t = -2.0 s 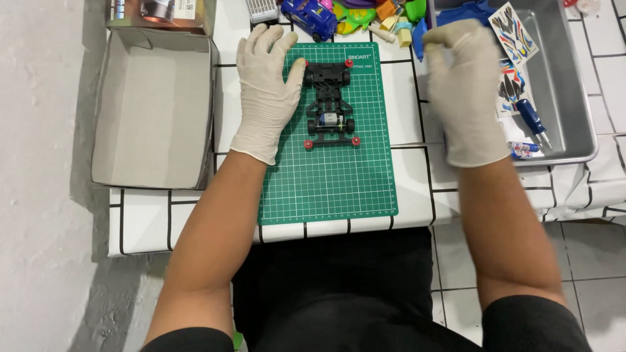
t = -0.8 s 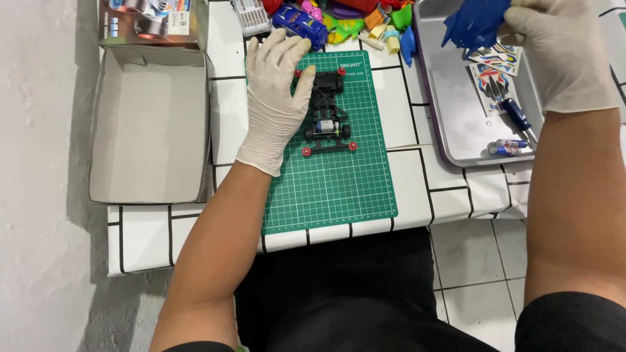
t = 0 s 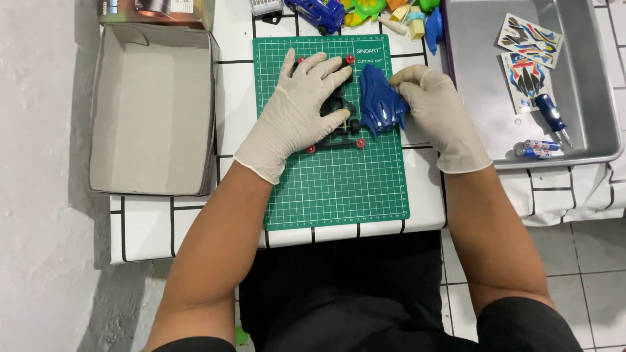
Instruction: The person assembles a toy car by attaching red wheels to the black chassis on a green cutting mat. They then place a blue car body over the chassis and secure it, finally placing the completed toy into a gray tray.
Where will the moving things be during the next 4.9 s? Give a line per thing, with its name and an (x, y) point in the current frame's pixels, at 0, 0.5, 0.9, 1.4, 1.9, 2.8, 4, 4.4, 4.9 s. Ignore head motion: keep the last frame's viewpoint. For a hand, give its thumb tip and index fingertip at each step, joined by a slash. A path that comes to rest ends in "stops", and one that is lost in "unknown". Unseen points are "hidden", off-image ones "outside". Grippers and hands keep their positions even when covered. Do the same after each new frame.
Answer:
black toy car chassis with red rollers: (335, 106) (335, 106) (335, 106) (335, 106) (335, 106) (335, 106) (323, 119) stops
blue car body shell: (380, 100) (379, 99) (377, 103) (381, 104) (378, 108) (374, 106) (325, 111) stops
left hand: (349, 113)/(350, 68) (324, 97)/(325, 52) (336, 123)/(331, 66) (334, 131)/(328, 63) (332, 130)/(326, 61) (337, 132)/(326, 70) (329, 96)/(325, 63) (328, 96)/(325, 65) (325, 99)/(324, 70)
right hand: (402, 86)/(390, 85) (376, 124)/(375, 83) (375, 124)/(373, 90) (388, 139)/(374, 89) (385, 139)/(373, 95) (384, 139)/(384, 97) (329, 144)/(330, 110) (342, 149)/(333, 112) (338, 163)/(330, 114)

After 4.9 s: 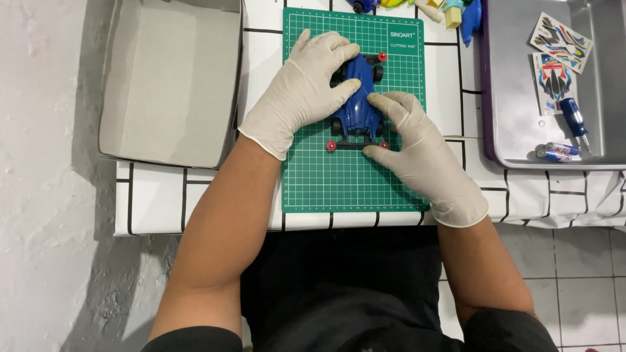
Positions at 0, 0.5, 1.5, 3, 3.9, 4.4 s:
black toy car chassis with red rollers: (358, 104) (358, 104) (358, 104) (366, 91) (348, 49) (344, 49)
blue car body shell: (359, 98) (359, 98) (359, 99) (369, 82) (349, 32) (346, 36)
left hand: (358, 81)/(359, 50) (361, 84)/(360, 52) (359, 86)/(360, 55) (373, 76)/outside (354, 20)/(349, 21) (350, 21)/(347, 21)
right hand: (367, 149)/(367, 96) (369, 149)/(368, 96) (373, 139)/(371, 97) (366, 115)/(395, 74) (364, 88)/(370, 30) (363, 88)/(367, 39)

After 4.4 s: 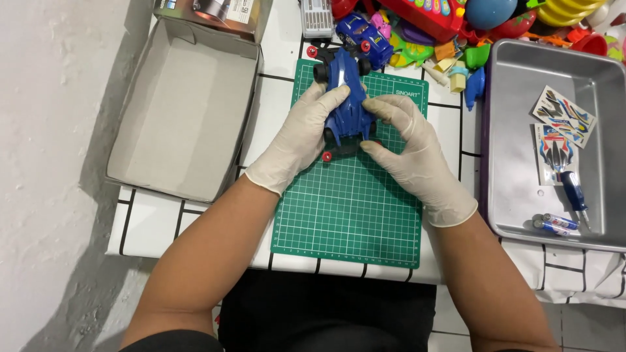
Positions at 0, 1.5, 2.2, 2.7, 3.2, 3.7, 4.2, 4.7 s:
black toy car chassis with red rollers: (345, 105) (345, 103) (344, 104) (343, 104) (340, 101) (309, 75) (320, 79) (321, 78)
blue car body shell: (346, 96) (346, 95) (346, 97) (344, 96) (342, 93) (308, 69) (320, 75) (320, 72)
left hand: (352, 83)/(350, 80) (361, 85)/(358, 76) (360, 83)/(357, 78) (360, 84)/(355, 76) (355, 80)/(350, 72) (296, 52)/(315, 42) (311, 62)/(325, 54) (309, 58)/(319, 59)
right hand: (357, 145)/(364, 102) (358, 145)/(364, 103) (355, 146)/(363, 107) (356, 145)/(361, 105) (355, 141)/(365, 100) (351, 114)/(349, 91) (354, 120)/(356, 119) (351, 131)/(349, 122)

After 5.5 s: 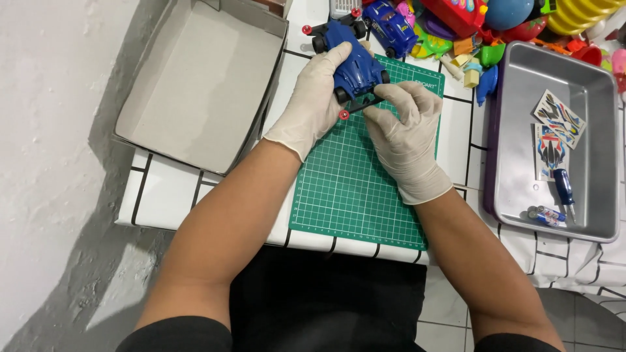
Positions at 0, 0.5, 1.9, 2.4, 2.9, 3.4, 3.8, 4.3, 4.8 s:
black toy car chassis with red rollers: (351, 66) (358, 65) (367, 74) (366, 75) (370, 76) (369, 73) (370, 76) (371, 73) (386, 94)
blue car body shell: (352, 61) (360, 60) (368, 67) (368, 68) (375, 69) (371, 64) (371, 69) (372, 69) (387, 89)
left hand: (347, 42)/(365, 43) (358, 39)/(368, 46) (367, 45)/(366, 51) (365, 45)/(367, 51) (371, 44)/(387, 53) (368, 42)/(386, 48) (370, 48)/(382, 53) (378, 55)/(371, 47) (420, 81)/(392, 66)
right hand: (371, 101)/(370, 108) (386, 97)/(380, 107) (387, 88)/(391, 82) (387, 87)/(378, 92) (404, 92)/(383, 95) (375, 105)/(401, 91) (385, 102)/(403, 84) (416, 89)/(415, 61) (398, 117)/(397, 98)

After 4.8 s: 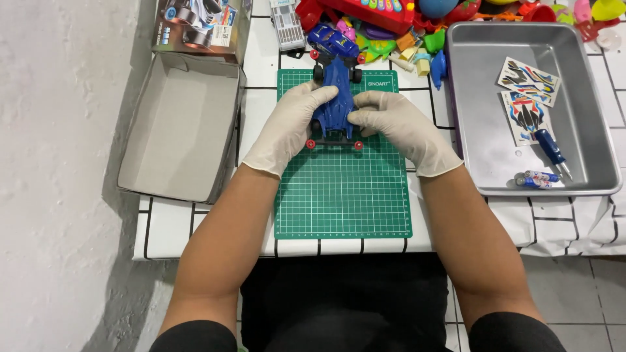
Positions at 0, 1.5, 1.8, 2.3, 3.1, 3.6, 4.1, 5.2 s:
black toy car chassis with red rollers: (335, 103) (349, 126) (352, 129) (352, 129) (353, 129) (326, 122) (229, 123) (231, 131)
blue car body shell: (335, 98) (348, 121) (350, 124) (350, 124) (352, 123) (327, 115) (230, 117) (232, 124)
open gray cardboard box: (183, 126) (183, 126) (182, 124) (229, 134) stops
left hand: (353, 85)/(336, 78) (331, 117)/(320, 110) (235, 153)/(211, 132) (285, 162)/(280, 154) (336, 167)/(337, 112) (312, 165)/(303, 102) (219, 172)/(201, 108) (224, 160)/(201, 101)
right hand: (344, 120)/(345, 104) (364, 130)/(369, 124) (366, 128)/(379, 116) (381, 135)/(385, 121) (353, 171)/(372, 127) (331, 169)/(346, 122) (236, 171)/(244, 123) (245, 168)/(262, 125)

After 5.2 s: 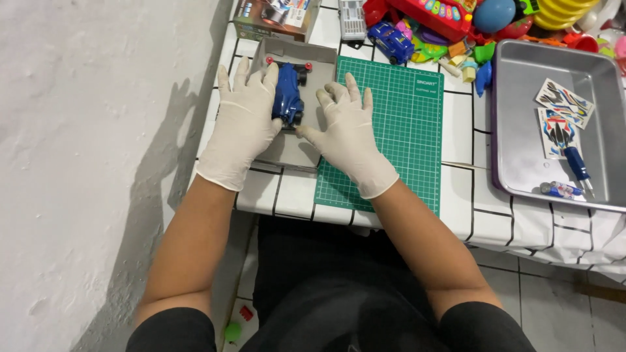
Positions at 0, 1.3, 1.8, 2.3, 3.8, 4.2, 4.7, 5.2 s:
black toy car chassis with red rollers: (287, 99) (281, 99) (281, 99) (281, 99) (281, 99) (288, 103) (376, 118) (466, 37)
blue car body shell: (287, 94) (277, 96) (277, 96) (277, 96) (277, 96) (286, 97) (370, 111) (451, 42)
open gray cardboard box: (288, 106) (288, 106) (288, 106) (288, 106) (286, 107) (297, 111) (390, 125) (486, 37)
sticker sheet with colorful stripe decals: hidden (570, 99) (575, 97) (528, 100) (305, 107) (318, 111) (413, 129) (524, 36)
left hand: (278, 122)/(272, 65) (542, 124)/(555, 95) (548, 92)/(554, 79) (497, 78)/(520, 54) (249, 119)/(242, 109) (248, 123)/(246, 115) (342, 134)/(338, 126) (436, 35)/(422, 35)
right hand: (297, 131)/(318, 96) (573, 119)/(574, 107) (567, 118)/(570, 99) (541, 108)/(536, 110) (314, 131)/(333, 154) (339, 147)/(337, 162) (439, 165)/(437, 185) (553, 75)/(564, 101)

